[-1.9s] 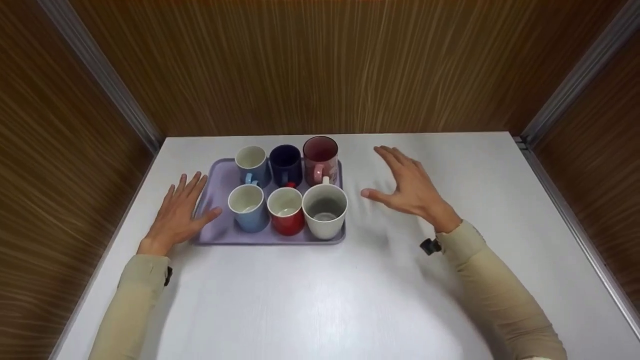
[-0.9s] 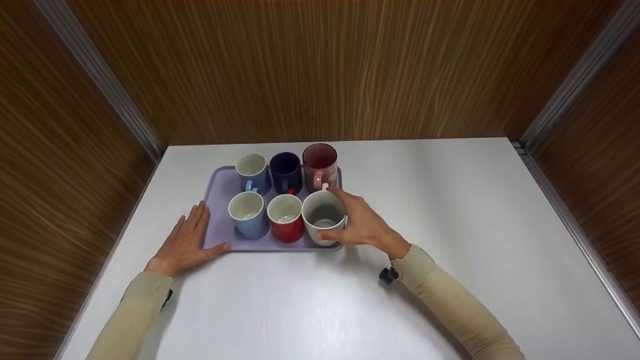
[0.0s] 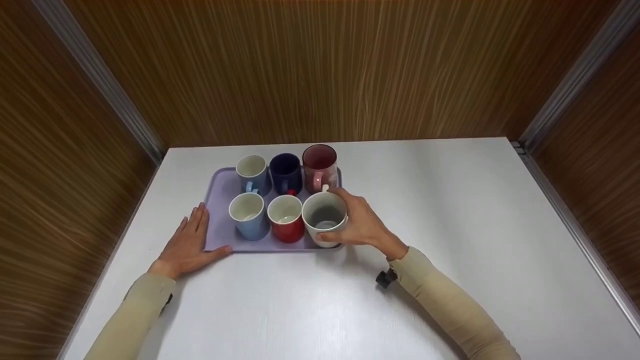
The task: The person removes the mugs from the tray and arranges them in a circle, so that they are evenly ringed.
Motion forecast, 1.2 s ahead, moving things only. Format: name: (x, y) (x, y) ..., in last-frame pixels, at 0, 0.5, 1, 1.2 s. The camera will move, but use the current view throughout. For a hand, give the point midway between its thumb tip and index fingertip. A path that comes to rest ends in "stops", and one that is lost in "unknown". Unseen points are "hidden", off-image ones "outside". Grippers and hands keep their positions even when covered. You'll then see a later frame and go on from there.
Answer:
large white mug: (325, 218) (329, 212) (345, 195) (355, 187)
right hand: (326, 213) (330, 205) (347, 190) (358, 182)

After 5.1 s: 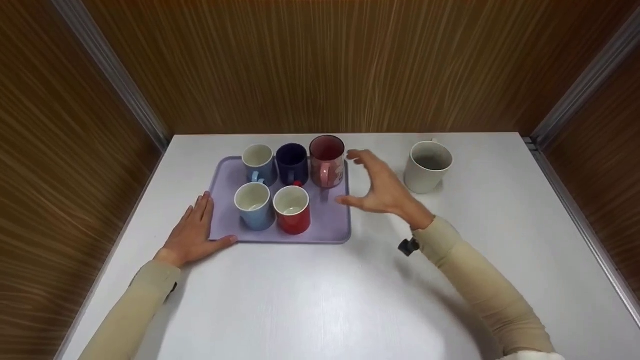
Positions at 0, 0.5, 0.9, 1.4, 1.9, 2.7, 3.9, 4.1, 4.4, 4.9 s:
red mug with white interior: (292, 210) (292, 210) (292, 210) (292, 209) (292, 209) (303, 203) (392, 193) (411, 190) (438, 183) (471, 177)
right hand: (347, 175) (316, 193) (306, 200) (296, 203) (295, 204) (304, 197) (394, 186) (412, 183) (440, 176) (476, 167)

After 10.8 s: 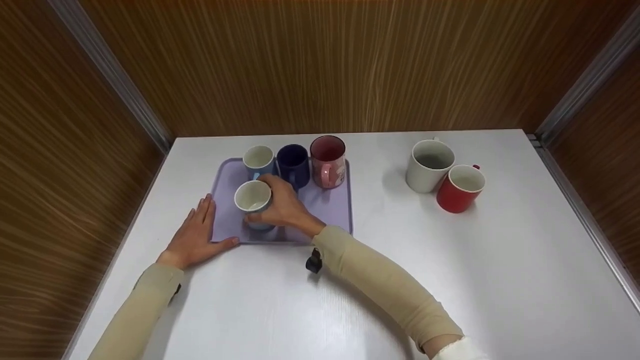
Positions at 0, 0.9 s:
light blue mug: (255, 204) (269, 195)
right hand: (257, 198) (269, 190)

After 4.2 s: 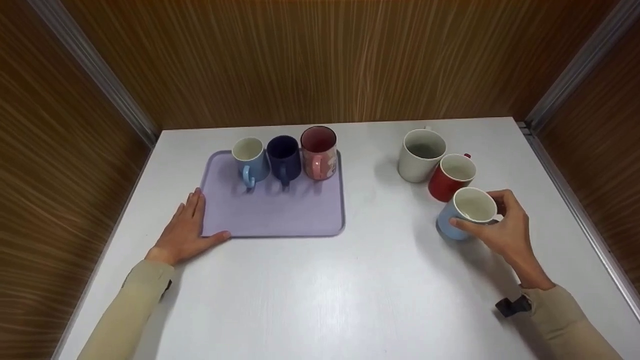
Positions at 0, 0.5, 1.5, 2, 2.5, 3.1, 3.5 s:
light blue mug: (467, 213) (467, 210) (457, 207) stops
right hand: (472, 206) (472, 203) (463, 201) (461, 199) (462, 199) (452, 169) (404, 163)

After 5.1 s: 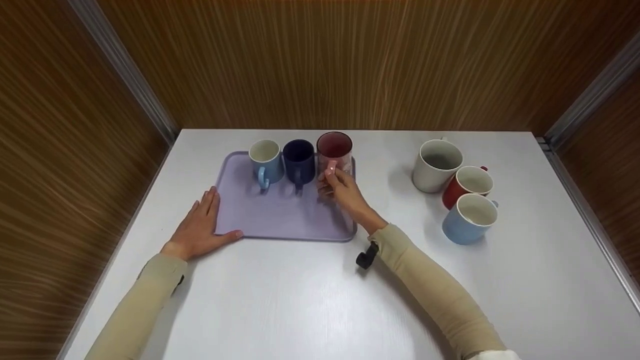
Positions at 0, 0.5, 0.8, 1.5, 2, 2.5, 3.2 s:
pink patterned mug: (334, 157) (335, 158) (332, 159) (345, 150) (364, 154) (383, 162) (393, 172)
right hand: (328, 173) (335, 173) (342, 171) (363, 165) (389, 170) (410, 178) (420, 184)

